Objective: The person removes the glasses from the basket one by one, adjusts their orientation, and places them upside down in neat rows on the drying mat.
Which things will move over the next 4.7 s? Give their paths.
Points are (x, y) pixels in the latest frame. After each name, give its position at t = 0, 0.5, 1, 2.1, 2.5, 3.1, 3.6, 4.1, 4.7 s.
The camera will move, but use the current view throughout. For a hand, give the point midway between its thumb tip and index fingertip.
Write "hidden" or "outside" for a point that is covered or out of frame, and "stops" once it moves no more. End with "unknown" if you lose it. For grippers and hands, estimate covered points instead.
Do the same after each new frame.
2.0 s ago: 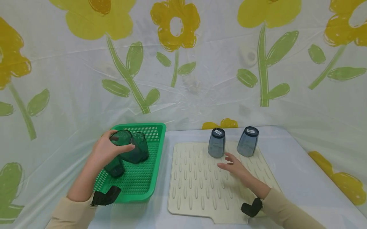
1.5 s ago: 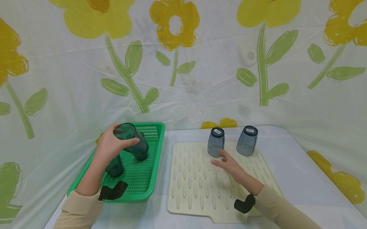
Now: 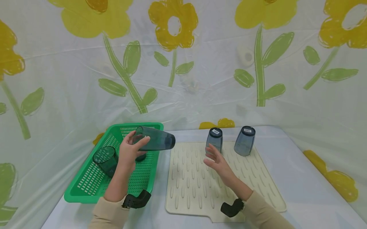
translucent blue-gray glass: (155, 139) (167, 145) (179, 148) (194, 155) (195, 154) (195, 154) (197, 153) (195, 149) (192, 146)
left hand: (139, 134) (152, 140) (162, 142) (181, 150) (180, 150) (181, 149) (183, 152) (180, 151) (177, 160)
right hand: (205, 153) (205, 152) (205, 151) (205, 151) (206, 153) (205, 154) (207, 148) (207, 142) (202, 136)

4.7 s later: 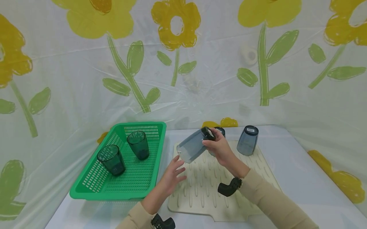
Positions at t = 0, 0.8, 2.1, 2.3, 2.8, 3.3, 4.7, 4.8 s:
translucent blue-gray glass: (194, 145) (191, 141) (189, 144) (188, 143) (188, 140) (187, 142) stops
left hand: (179, 159) (173, 162) (132, 133) (133, 133) (132, 135) (131, 139) stops
right hand: (205, 135) (196, 132) (188, 135) (187, 135) (186, 134) (185, 134) (185, 137) (185, 138)

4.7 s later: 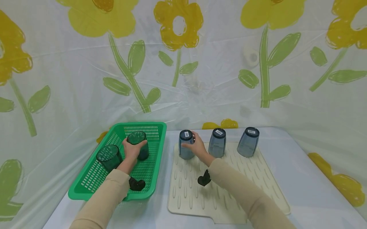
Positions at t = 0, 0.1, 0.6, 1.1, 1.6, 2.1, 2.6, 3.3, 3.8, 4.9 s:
translucent blue-gray glass: (139, 146) (139, 146) (139, 145) (140, 143) (142, 133) (146, 127) (153, 129) (166, 136) (177, 143) (190, 151)
left hand: (133, 139) (133, 139) (133, 139) (133, 135) (134, 127) (135, 121) (140, 123) (152, 131) (160, 136) (176, 146)
right hand: (185, 138) (186, 138) (189, 145) (189, 151) (192, 150) (195, 150) (196, 149) (196, 149) (196, 150) (200, 155)

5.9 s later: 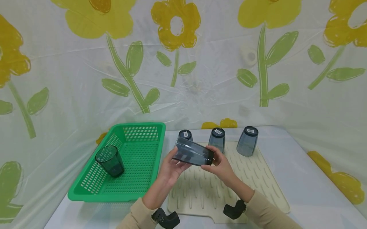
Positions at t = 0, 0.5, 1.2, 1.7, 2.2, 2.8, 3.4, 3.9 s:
translucent blue-gray glass: (193, 153) (196, 153) (204, 152) (215, 150) (227, 150) (240, 153) (249, 156) (253, 158)
left hand: (177, 148) (181, 151) (190, 161) (186, 160) (180, 158) (165, 155) (133, 153) (119, 154)
right hand: (202, 157) (206, 155) (217, 148) (226, 143) (237, 143) (249, 144) (256, 147) (258, 149)

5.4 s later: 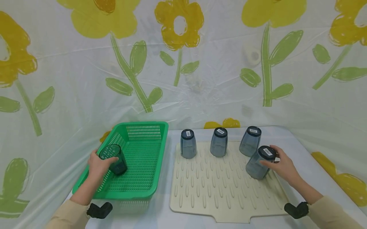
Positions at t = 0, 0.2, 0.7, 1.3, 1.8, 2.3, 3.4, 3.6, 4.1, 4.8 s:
translucent blue-gray glass: (114, 160) (114, 160) (115, 160) (115, 159) (115, 159) (118, 159) (127, 146) (128, 144) (132, 139) (144, 139)
left hand: (103, 154) (103, 151) (104, 150) (107, 150) (107, 151) (112, 150) (120, 136) (121, 134) (123, 130) (134, 129)
right hand: (266, 154) (266, 154) (272, 146) (266, 146) (249, 155) (242, 160) (238, 163) (236, 163) (233, 162) (230, 161)

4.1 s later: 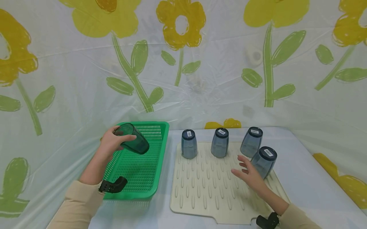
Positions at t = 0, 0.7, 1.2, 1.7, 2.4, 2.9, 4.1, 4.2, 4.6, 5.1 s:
translucent blue-gray glass: (132, 139) (145, 138) (156, 139) (164, 140) (176, 144) (183, 147) (198, 159) (199, 160) (203, 160) (204, 159)
left hand: (124, 129) (134, 128) (145, 130) (152, 132) (164, 136) (170, 140) (185, 151) (185, 152) (188, 153) (191, 151)

